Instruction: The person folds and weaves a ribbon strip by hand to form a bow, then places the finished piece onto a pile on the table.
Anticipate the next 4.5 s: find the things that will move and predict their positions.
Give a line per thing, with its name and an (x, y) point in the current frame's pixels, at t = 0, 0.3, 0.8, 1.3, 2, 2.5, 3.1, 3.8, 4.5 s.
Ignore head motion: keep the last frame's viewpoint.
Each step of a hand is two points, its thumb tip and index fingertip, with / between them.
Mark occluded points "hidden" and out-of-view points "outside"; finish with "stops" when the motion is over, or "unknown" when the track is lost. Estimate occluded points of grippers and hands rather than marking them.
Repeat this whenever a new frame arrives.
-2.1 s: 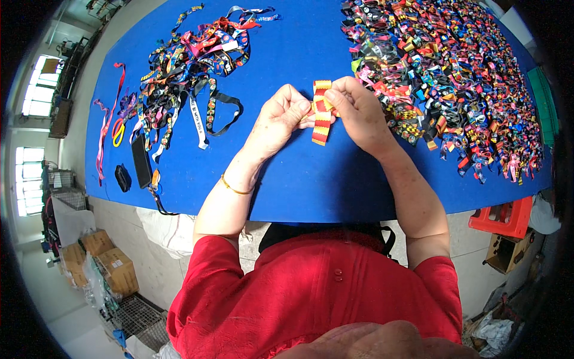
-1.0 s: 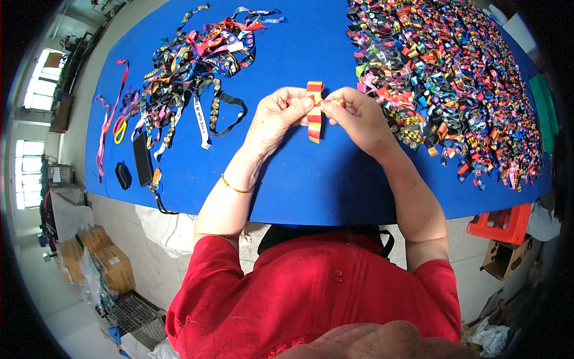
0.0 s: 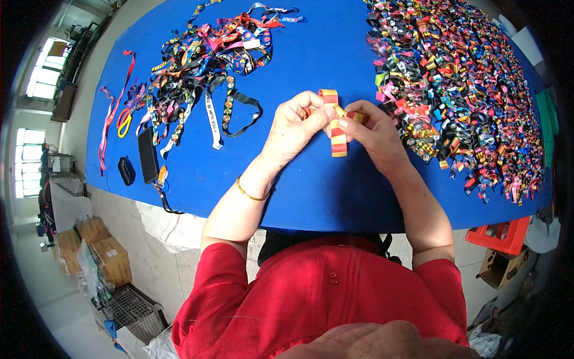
red and yellow striped ribbon bow: (335, 119) (337, 123) (338, 111) (326, 127) (322, 127) (323, 127) (324, 127) (334, 134) (335, 133)
left hand: (332, 109)/(331, 112) (331, 111)/(332, 114) (315, 104)/(321, 104) (311, 125)/(307, 126) (316, 113)/(306, 114) (317, 109)/(311, 113) (318, 109)/(310, 111) (324, 127)/(322, 127) (327, 141)/(328, 132)
right hand: (341, 120)/(341, 118) (343, 125)/(341, 123) (346, 114)/(345, 115) (343, 122)/(352, 109) (334, 138)/(329, 130) (336, 139)/(330, 130) (336, 136)/(331, 130) (345, 127)/(339, 125) (348, 126)/(343, 119)

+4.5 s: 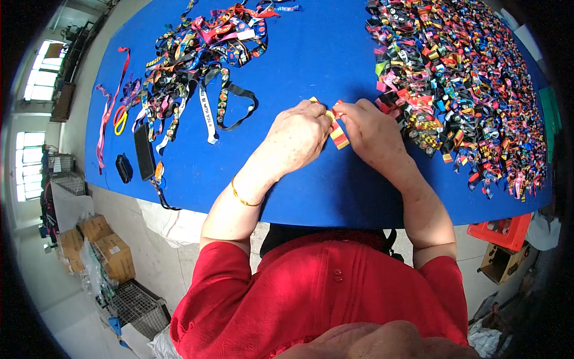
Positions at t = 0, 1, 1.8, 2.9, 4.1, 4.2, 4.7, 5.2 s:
left hand: (326, 132)/(327, 124) (325, 137)/(330, 117) (324, 134)/(329, 122) (325, 126)/(326, 117) (333, 112)/(330, 100) (332, 111)/(329, 102) (312, 89)/(314, 90) (315, 104)/(308, 99)
right hand: (348, 117)/(343, 109) (346, 123)/(342, 116) (346, 116)/(348, 113) (339, 129)/(332, 120) (349, 115)/(327, 112) (349, 116)/(326, 112) (350, 111)/(333, 105) (339, 124)/(331, 118)

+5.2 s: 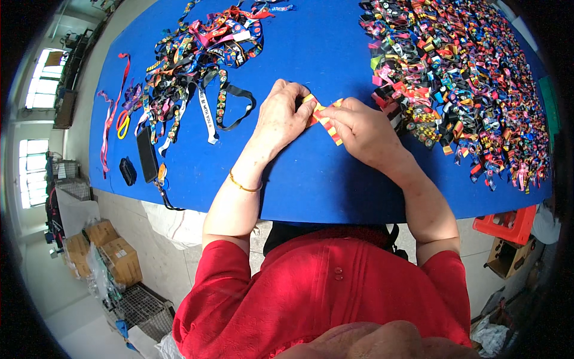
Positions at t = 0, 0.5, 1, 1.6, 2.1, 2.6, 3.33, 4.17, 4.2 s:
red and yellow striped ribbon bow: (323, 117) (321, 116) (321, 111) (331, 116) (335, 112) (337, 108) (325, 105) stops
left hand: (311, 102)/(305, 97) (310, 98)/(302, 98) (308, 92)/(302, 93) (329, 105)/(322, 98) (329, 115)/(318, 114) (330, 109)/(319, 109) (319, 100)/(309, 102) (325, 109)/(308, 111) (324, 108)/(308, 111)
right hand: (335, 121)/(328, 115) (337, 125)/(332, 119) (334, 121)/(330, 114) (338, 112)/(340, 106) (340, 105)/(342, 108) (343, 98)/(342, 103) (337, 107)/(338, 97) (337, 101)/(334, 112) (335, 103)/(333, 112)

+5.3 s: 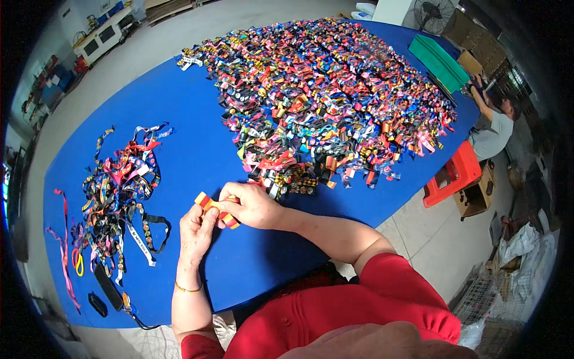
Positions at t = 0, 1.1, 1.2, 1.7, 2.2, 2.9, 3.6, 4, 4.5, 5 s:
red and yellow striped ribbon bow: (214, 208) (217, 199) (216, 200) (211, 204) (210, 206) (208, 207) (212, 195) (215, 196) (195, 187) (192, 166)
left hand: (214, 209)/(217, 211) (209, 207)/(218, 206) (211, 208)/(220, 208) (214, 208)/(215, 207) (212, 209)/(214, 209) (205, 208)/(209, 208) (201, 196)/(204, 197) (207, 198)/(209, 198) (184, 190)/(188, 190) (188, 190)/(188, 187)
right hand: (219, 205)/(223, 206) (222, 193)/(227, 192) (223, 193)/(227, 192) (218, 200)/(223, 199) (216, 203)/(223, 202) (218, 203)/(221, 204) (228, 192)/(230, 186) (228, 192)/(229, 188) (209, 183)/(211, 179) (199, 155)/(201, 151)

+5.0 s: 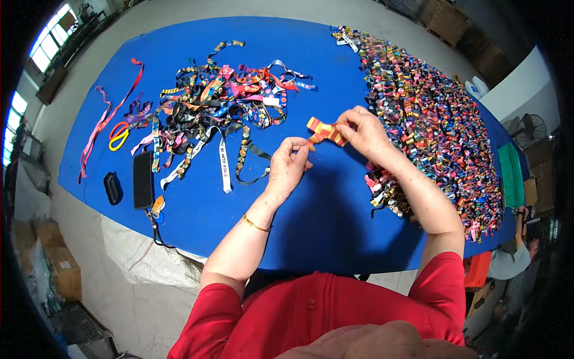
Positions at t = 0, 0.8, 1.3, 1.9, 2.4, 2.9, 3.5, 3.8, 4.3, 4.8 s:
red and yellow striped ribbon bow: (326, 132) (346, 114) (376, 124) (392, 133) (394, 119) (374, 81) (352, 63) (337, 58) (349, 48) (348, 47)
left hand: (307, 148)/(307, 145) (306, 147)/(305, 145) (303, 146)/(304, 143) (304, 144)/(307, 140) (334, 133)/(333, 134) (336, 151)/(336, 152) (339, 168)/(340, 165) (341, 173)/(341, 168) (344, 180)/(343, 173) (344, 181)/(344, 174)
right hand: (340, 128)/(342, 126) (358, 111)/(363, 110) (394, 123)/(397, 118) (410, 133)/(413, 129) (414, 121)/(416, 116) (388, 78)/(390, 76) (362, 61)/(364, 60) (347, 54)/(349, 53) (358, 47)/(360, 47) (359, 46)/(364, 47)

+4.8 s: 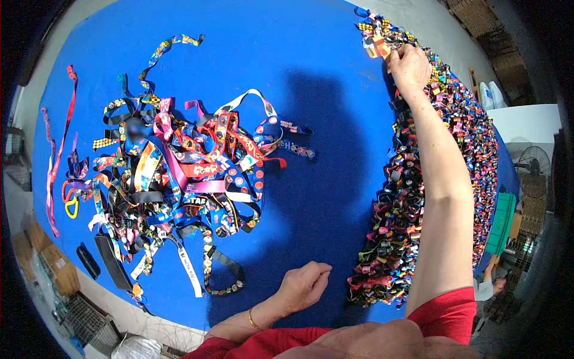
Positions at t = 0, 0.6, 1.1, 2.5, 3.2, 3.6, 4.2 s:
left hand: (325, 276)/(328, 269) (326, 276)/(328, 268) (327, 271)/(329, 265) (323, 218)/(323, 216) (300, 309)/(305, 288) (284, 308)/(307, 303) (284, 308)/(303, 301)
right hand: (394, 51)/(401, 54) (395, 50)/(404, 50) (386, 75)/(387, 73) (317, 332)/(313, 327) (340, 311)/(326, 313) (339, 314)/(327, 314) (329, 317)/(324, 316)

